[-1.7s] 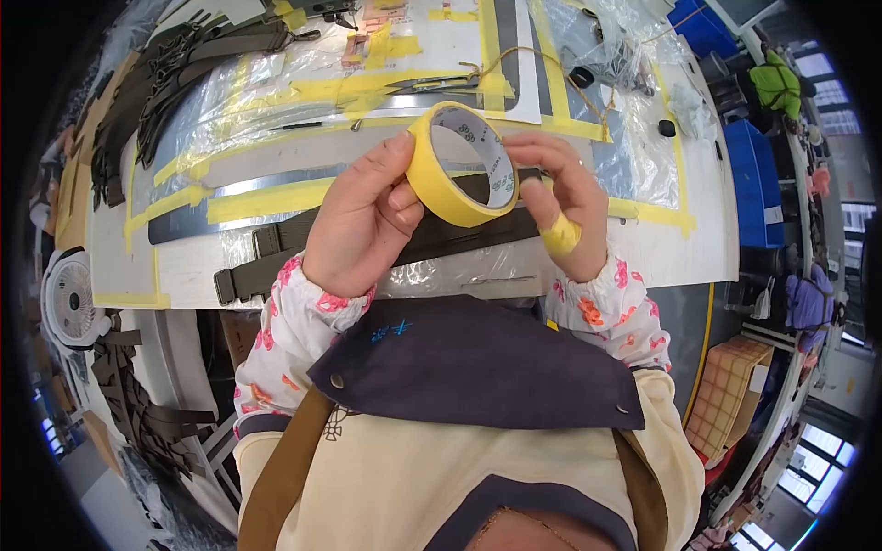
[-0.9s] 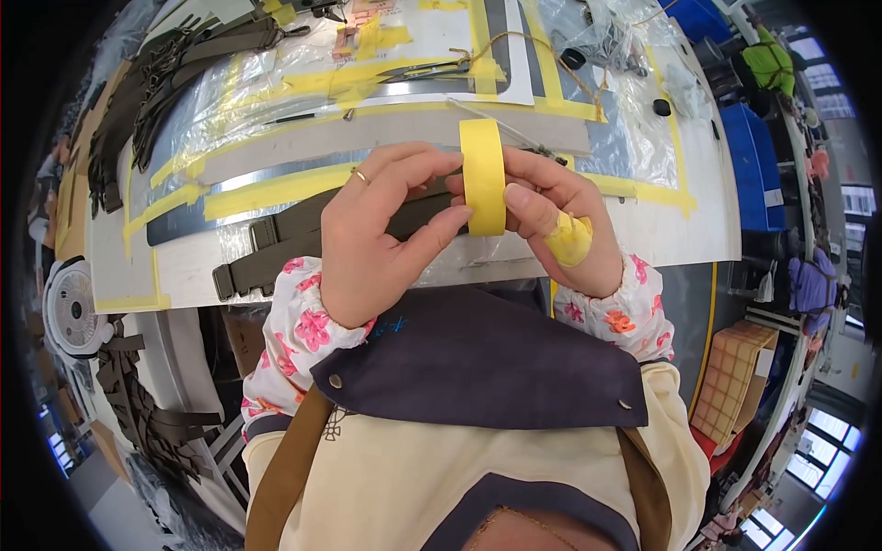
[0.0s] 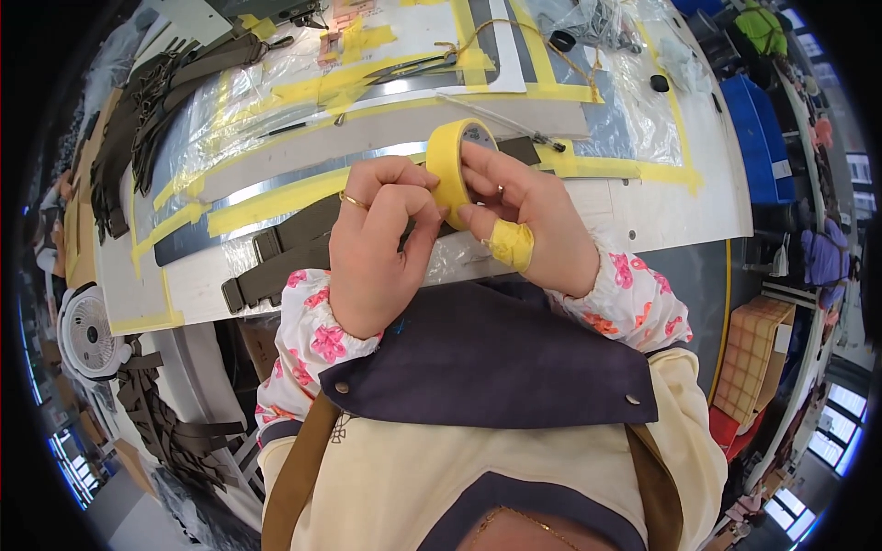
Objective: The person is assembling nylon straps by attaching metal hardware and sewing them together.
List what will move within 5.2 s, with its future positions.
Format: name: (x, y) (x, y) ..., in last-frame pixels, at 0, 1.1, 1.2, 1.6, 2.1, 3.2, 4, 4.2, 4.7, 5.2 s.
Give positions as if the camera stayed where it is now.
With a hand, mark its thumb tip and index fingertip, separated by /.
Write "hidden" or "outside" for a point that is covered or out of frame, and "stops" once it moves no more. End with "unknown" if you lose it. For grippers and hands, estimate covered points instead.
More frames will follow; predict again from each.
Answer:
yellow masking tape roll: (459, 171) (454, 174) (460, 159) (459, 154) (453, 158) (437, 157) (433, 172) (412, 140) (405, 138) (387, 146)
metal thread snips: (413, 66) (413, 66) (413, 66) (413, 66) (413, 66) (413, 66) (413, 66) (413, 66) (404, 70) (391, 106)
left hand: (430, 207)/(421, 209) (431, 209)/(429, 196) (437, 211)/(434, 202) (432, 215)/(430, 219) (419, 193)/(411, 178) (419, 205)/(407, 193) (410, 208)/(399, 203) (382, 176)/(374, 173) (387, 178)/(384, 166) (384, 176)/(379, 165)
right hand: (465, 214)/(447, 154) (462, 213)/(448, 154) (463, 203)/(449, 143) (461, 196)/(455, 133) (456, 205)/(451, 136) (449, 217)/(438, 153) (433, 229)/(431, 197) (408, 185)/(404, 154) (431, 64)/(415, 45) (414, 117)/(412, 80)

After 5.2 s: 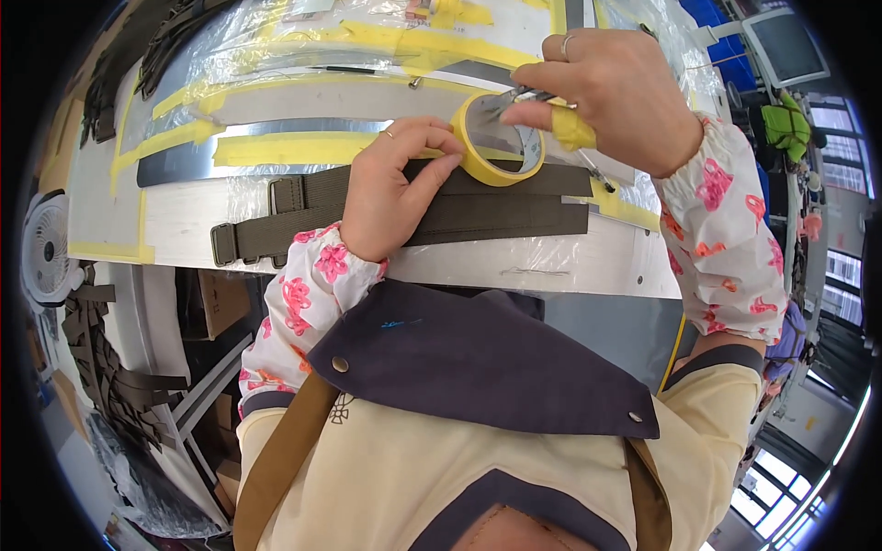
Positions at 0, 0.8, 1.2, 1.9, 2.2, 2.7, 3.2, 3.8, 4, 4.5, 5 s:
yellow masking tape roll: (499, 136) (509, 166) (514, 156) (628, 91) stops
metal thread snips: (515, 99) (489, 143) (534, 177) (612, 116) (617, 130) stops
small piece of yellow tape: hidden hidden (392, 123) (443, 143) (476, 171) (498, 178) (494, 181) (493, 184) (491, 187) (493, 195) (491, 197)
left hand: (450, 159)/(451, 146) (466, 151)/(467, 143) (396, 130)/(390, 108) (430, 145)/(438, 127) (466, 173)/(467, 143) (478, 185)/(474, 150) (479, 188)/(476, 178) (479, 186)/(473, 179) (477, 188)/(473, 181) (480, 202)/(475, 188) (452, 215)/(479, 199)
right hand: (522, 117)/(532, 80) (496, 158)/(522, 127) (524, 184)/(533, 147) (614, 117)/(621, 100) (539, 168)/(549, 144) (510, 179)/(507, 178) (513, 176)/(502, 175) (536, 184)/(546, 171) (518, 201)/(529, 181) (516, 198)/(521, 176) (512, 200)/(503, 179)

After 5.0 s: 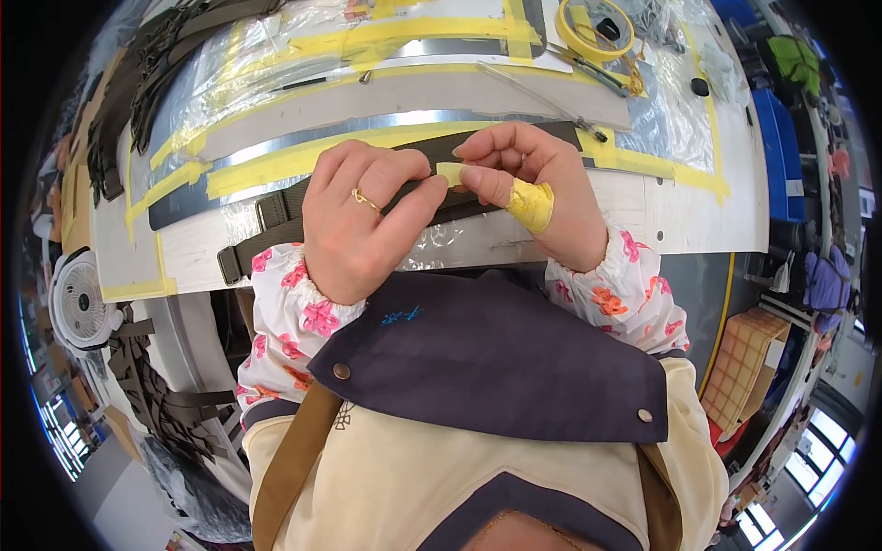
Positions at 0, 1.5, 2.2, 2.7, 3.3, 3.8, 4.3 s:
small piece of yellow tape: (449, 174) (448, 203) (448, 190) (446, 201) (449, 204) (456, 201) (449, 193)
left hand: (416, 200)/(433, 178) (438, 211)/(436, 185) (435, 202)/(437, 180) (431, 203)/(433, 187) (430, 206)/(435, 193) (426, 216)/(446, 190) (439, 205)/(437, 182)
right hand: (469, 171)/(463, 152) (464, 202)/(461, 163) (458, 202)/(455, 189) (457, 201)/(447, 199) (456, 204)/(451, 202) (465, 198)/(452, 202) (465, 187)/(449, 193)

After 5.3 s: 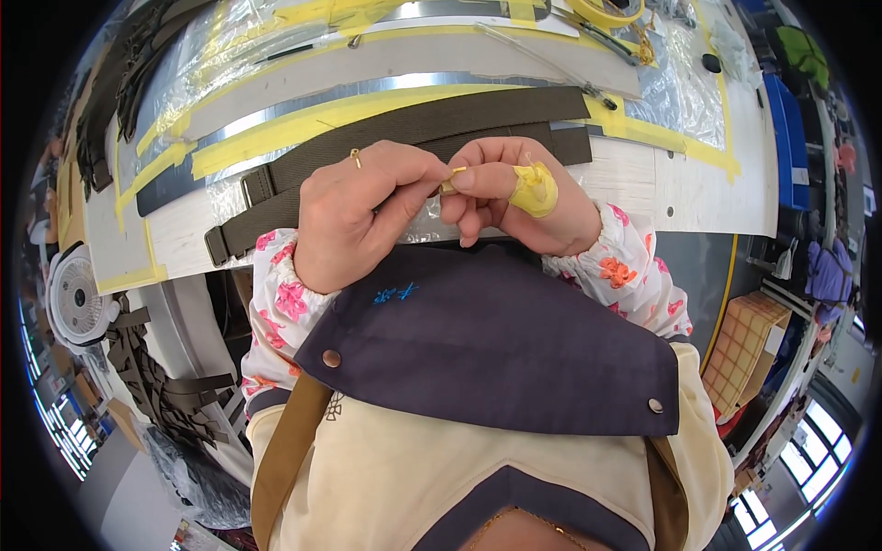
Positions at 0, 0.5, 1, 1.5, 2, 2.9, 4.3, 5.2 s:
small piece of yellow tape: (452, 178) (439, 168) (439, 171) (438, 174) (437, 177) (427, 170) (431, 93) (420, 113)
clear pen barrel: (549, 62) (549, 62) (549, 62) (549, 62) (549, 62) (549, 62) (512, 98) (501, 115)
left hand: (422, 181)/(437, 169) (431, 175)/(436, 156) (424, 181)/(439, 166) (430, 182)/(432, 161) (425, 179)/(433, 176) (425, 177)/(419, 159) (415, 97)/(415, 90) (397, 127)/(394, 111)
right hand: (459, 169)/(448, 187) (456, 163)/(443, 178) (467, 148)/(447, 176) (453, 170)/(449, 178) (456, 184)/(447, 164) (444, 196)/(432, 177) (563, 116)/(565, 101) (564, 132)/(567, 113)

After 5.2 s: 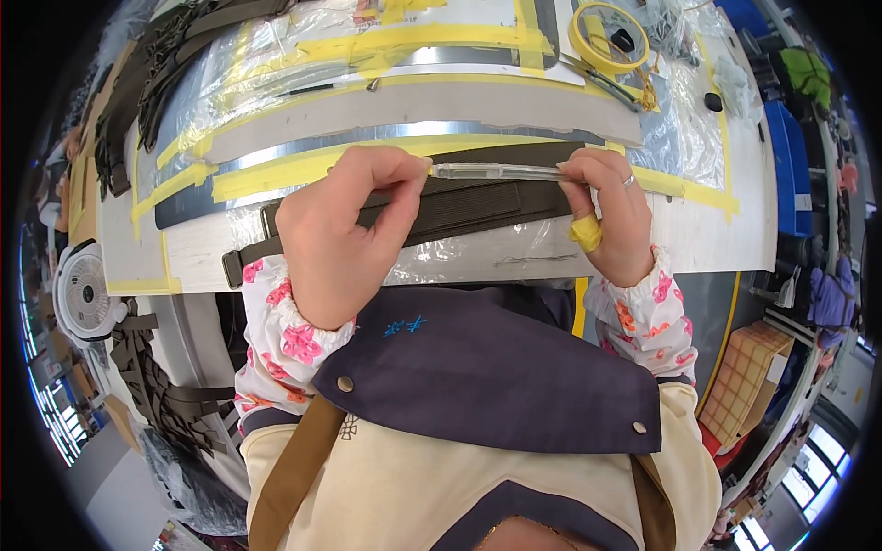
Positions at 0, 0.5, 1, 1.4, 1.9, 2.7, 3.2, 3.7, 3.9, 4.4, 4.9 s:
small piece of yellow tape: (431, 169) (427, 183) (439, 149) (440, 127) (447, 119) (443, 132) (440, 141) (440, 139) (439, 144) (441, 161) (498, 175)
clear pen barrel: (506, 172) (498, 185) (502, 169) (506, 148) (513, 139) (510, 148) (508, 154) (509, 152) (508, 155) (504, 167) (481, 173)
pen ink refill: (327, 85) (327, 85) (327, 85) (329, 87) (335, 94) (392, 128) (395, 134) (396, 135) (398, 137) (406, 156) (447, 173)
left hand: (410, 181)/(408, 167) (404, 186)/(407, 162) (323, 132)/(314, 83) (302, 103)/(308, 84) (297, 109)/(310, 94) (319, 136)/(342, 109) (322, 141)/(344, 113) (320, 141)/(340, 116) (323, 145)/(345, 117) (332, 159)/(351, 137) (385, 182)/(409, 148)
right hand: (565, 183)/(568, 166) (550, 193)/(553, 177) (534, 194)/(540, 175) (545, 172)/(550, 156) (551, 165)/(554, 150) unknown

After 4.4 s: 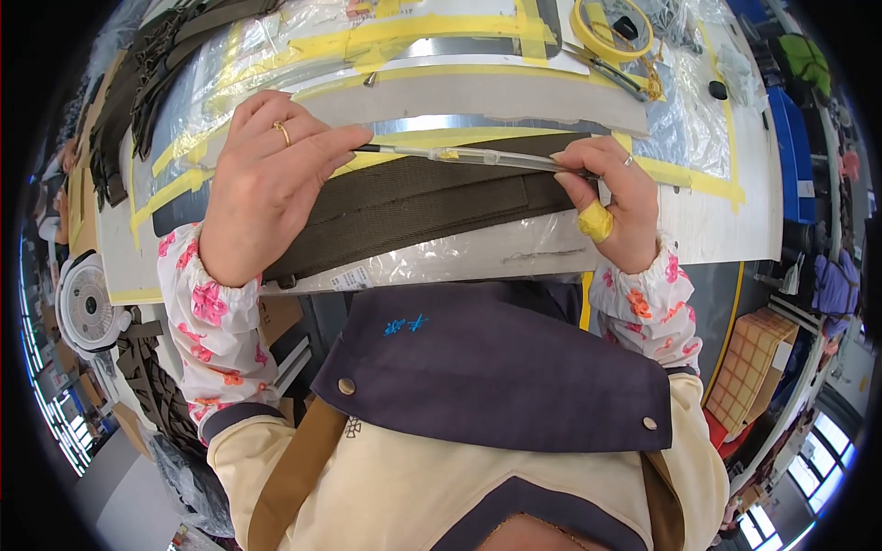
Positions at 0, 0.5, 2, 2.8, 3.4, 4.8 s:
small piece of yellow tape: (446, 154) (507, 168) (525, 180) (529, 186) (572, 198) (596, 188)
clear pen barrel: (513, 160) (489, 168) (486, 175) (489, 181) (509, 186) (547, 154)
pen ink refill: (411, 152) (455, 168) (456, 172) (459, 177) (479, 182) (520, 137)
metal pen tip cone: (369, 80) (369, 80) (369, 80) (369, 80) (369, 80) (417, 92)
left hand: (334, 157)/(353, 133) (390, 178)/(414, 144) (340, 173)/(348, 155) (354, 175)/(364, 166) (381, 190)/(384, 161) (391, 84)/(414, 73)
right hand: (563, 176)/(565, 156) (541, 180)/(542, 160) (546, 206)/(555, 177) (551, 206)/(568, 185) (574, 213)/(592, 190) (598, 209)/(619, 186)

